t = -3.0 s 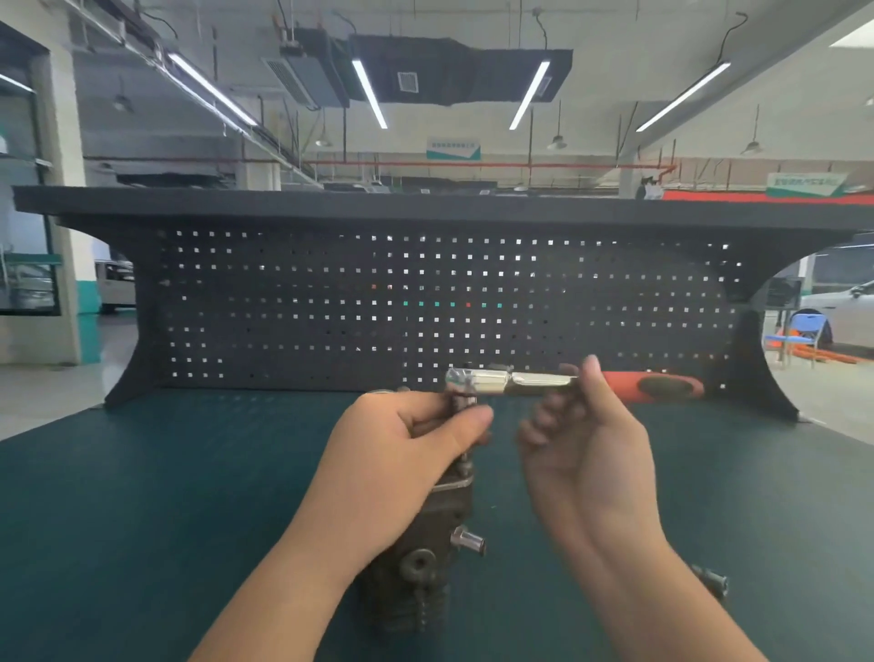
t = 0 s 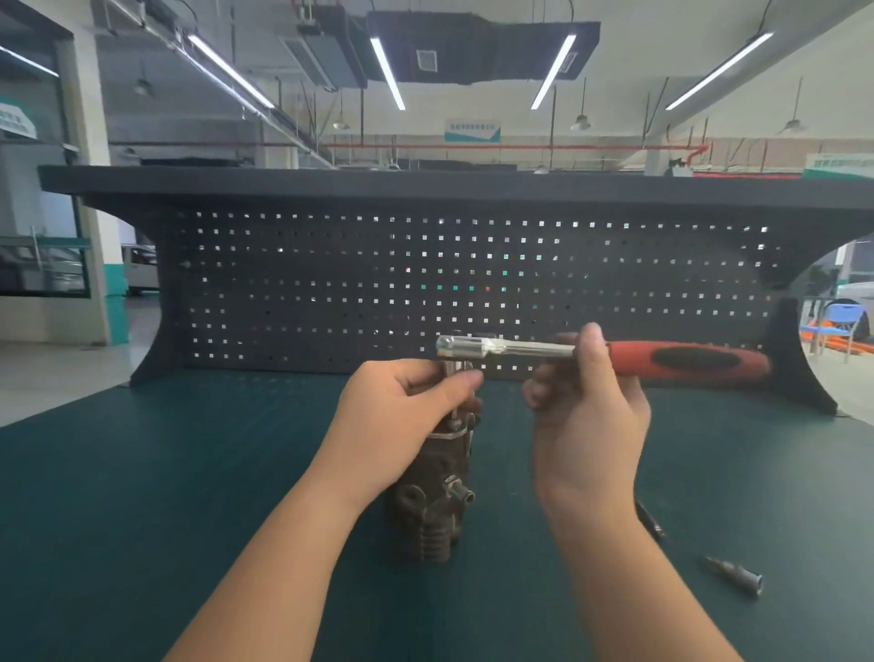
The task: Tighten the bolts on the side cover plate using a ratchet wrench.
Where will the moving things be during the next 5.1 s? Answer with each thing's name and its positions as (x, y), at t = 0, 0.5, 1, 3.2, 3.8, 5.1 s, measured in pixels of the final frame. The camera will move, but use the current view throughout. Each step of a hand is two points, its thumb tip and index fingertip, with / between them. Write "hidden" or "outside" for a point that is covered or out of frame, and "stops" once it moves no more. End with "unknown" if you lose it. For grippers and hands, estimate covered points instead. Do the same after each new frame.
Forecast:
ratchet wrench with red and black handle: (604, 358) (606, 349) (609, 353) (563, 359) (609, 351) (633, 359)
left hand: (476, 374)/(486, 384) (472, 373)/(484, 380) (475, 383)/(484, 390) (486, 366)/(491, 378) (477, 383)/(488, 386) (488, 390)/(482, 384)
right hand: (593, 326)/(578, 351) (593, 326)/(560, 341) (570, 316)/(547, 335) (484, 333)/(490, 348) (569, 319)/(557, 332) (569, 331)/(568, 355)

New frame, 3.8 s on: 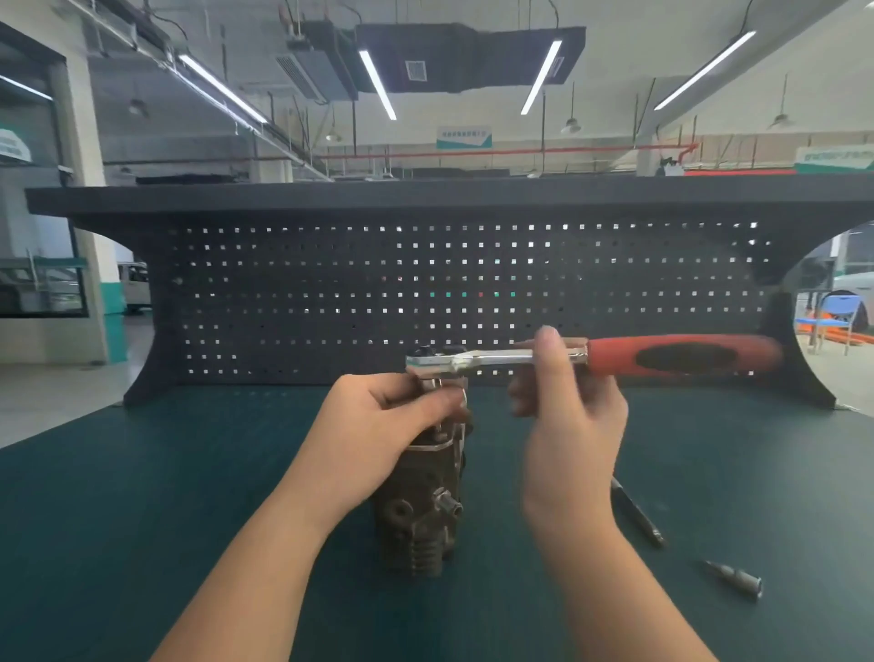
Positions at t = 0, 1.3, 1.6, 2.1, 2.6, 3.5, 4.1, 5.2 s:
ratchet wrench with red and black handle: (590, 356) (615, 363) (588, 370) (596, 371) (596, 365) (548, 436) (563, 394) (557, 402)
left hand: (460, 393)/(472, 396) (469, 399)/(466, 393) (460, 394)/(460, 369) (455, 394)/(454, 367) (459, 401)/(459, 377) (457, 400)/(463, 424) (455, 398)/(466, 414) (463, 395)/(466, 386)
right hand: (549, 325)/(536, 339) (551, 336)/(549, 361) (525, 340)/(507, 363) (527, 338)/(510, 361) (538, 340)/(550, 361) (458, 354)/(457, 380) (480, 341)/(472, 361) (476, 343)/(482, 364)

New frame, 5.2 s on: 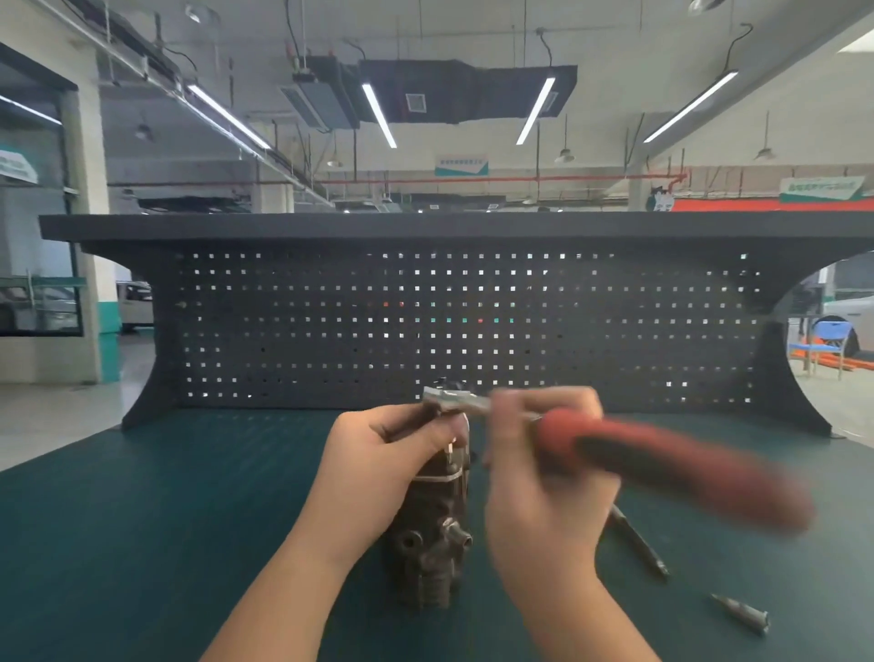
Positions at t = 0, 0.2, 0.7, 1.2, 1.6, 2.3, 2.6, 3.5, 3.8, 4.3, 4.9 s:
ratchet wrench with red and black handle: (567, 437) (590, 411) (588, 398) (566, 389) (586, 394) (606, 424) (653, 419) (596, 385) (584, 395) (597, 388) (595, 389)
metal air compressor with side cover plate: (430, 524) (430, 524) (430, 524) (430, 524) (430, 524) (430, 524) (442, 517) (461, 524) (485, 544) (495, 556) (497, 550)
left hand: (474, 427)/(476, 418) (469, 425)/(476, 407) (471, 428)/(485, 423) (474, 426)/(486, 430) (474, 420)/(479, 431) (480, 426)/(483, 402) (484, 465)/(479, 432) (432, 462)/(429, 426) (432, 491)/(434, 443) (436, 483)/(448, 445) (413, 419)/(447, 432)
right hand: (490, 379)/(497, 401) (575, 374)/(567, 400) (561, 361)/(537, 376) (551, 363)/(536, 382) (538, 360)/(524, 390) (541, 385)/(552, 432) (589, 362)/(595, 400) (566, 353)/(563, 389) (538, 361)/(527, 386) (562, 353)/(551, 377) (554, 355)/(544, 379)

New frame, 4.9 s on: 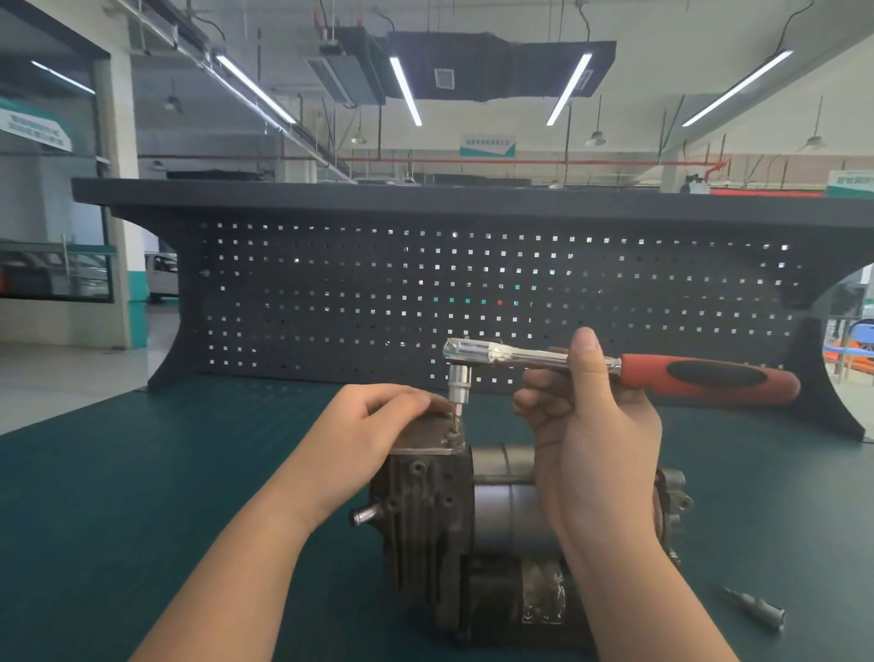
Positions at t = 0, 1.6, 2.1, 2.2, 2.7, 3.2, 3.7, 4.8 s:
ratchet wrench with red and black handle: (621, 369) (558, 391) (526, 409) (609, 349) (601, 361) (523, 434) (497, 449) (559, 393)
left hand: (429, 391)/(463, 405) (469, 388)/(483, 403) (456, 388)/(468, 405) (468, 390)/(481, 402) (468, 390)/(481, 404) (465, 395)/(467, 408) (453, 406)/(469, 422) (502, 415)/(504, 414)
right hand: (580, 331)/(567, 356) (457, 363)/(448, 373) (423, 360)/(449, 367) (549, 319)/(557, 331) (526, 324)/(549, 335) (423, 384)/(442, 377) (419, 388)/(430, 396) (467, 356)/(469, 368)

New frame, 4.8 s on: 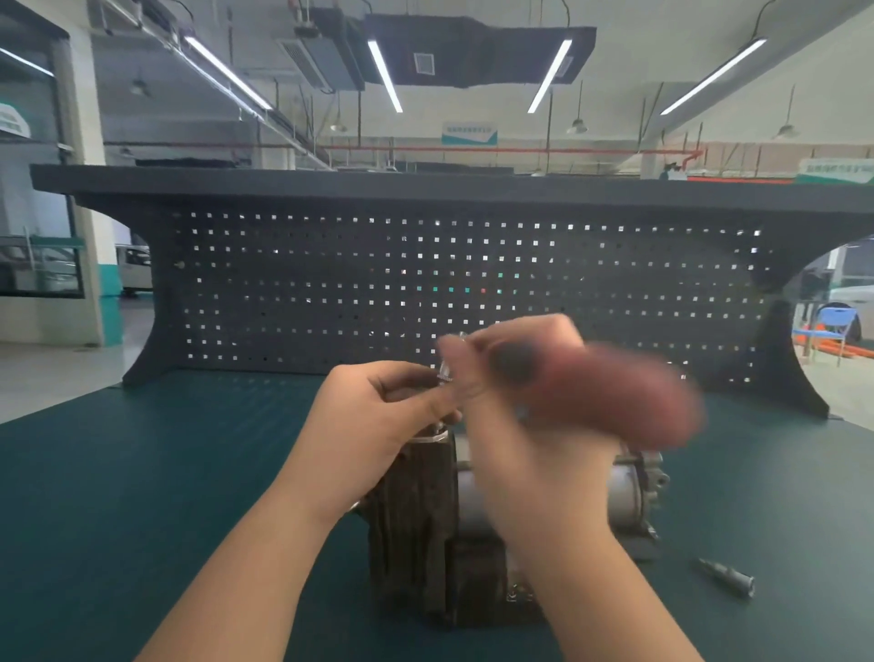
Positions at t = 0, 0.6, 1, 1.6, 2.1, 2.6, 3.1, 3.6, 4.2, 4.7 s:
ratchet wrench with red and black handle: (539, 375) (531, 389) (540, 376) (579, 348) (568, 367) (488, 439) (441, 451) (474, 415) (436, 441) (505, 391)
left hand: (484, 399)/(486, 399) (454, 373)/(460, 398) (450, 375)/(457, 403) (461, 381)/(469, 393) (458, 375)/(466, 396) (439, 384)/(441, 408) (435, 382)/(440, 410) (436, 391)/(452, 414) (424, 391)/(434, 421) (448, 378)/(447, 393)
right hand: (448, 340)/(450, 352) (435, 362)/(439, 359) (440, 345)/(435, 356) (497, 314)/(501, 329) (486, 323)/(493, 345) (409, 343)/(412, 362) (440, 370)/(391, 373) (412, 375)/(416, 383) (409, 383)/(405, 370) (407, 329)/(392, 324)

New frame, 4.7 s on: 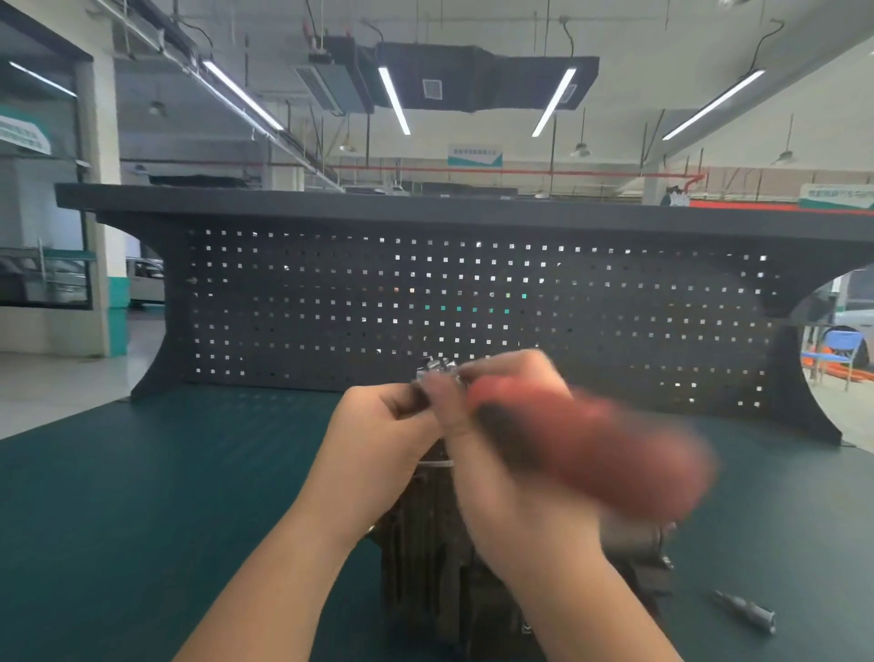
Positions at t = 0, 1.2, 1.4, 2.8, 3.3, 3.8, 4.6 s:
ratchet wrench with red and black handle: (526, 416) (602, 364) (385, 475) (577, 372) (597, 363) (611, 371) (337, 489)
left hand: (466, 402)/(463, 416) (476, 399)/(485, 416) (467, 384)/(478, 399) (474, 398)/(486, 405) (474, 405)/(487, 419) (479, 401)/(481, 413) unknown
right hand: (433, 355)/(417, 350) (547, 322)/(539, 356) (395, 390)/(420, 425) (496, 333)/(488, 359) (525, 329)/(543, 341) (554, 326)/(549, 354) (327, 415)/(379, 459)

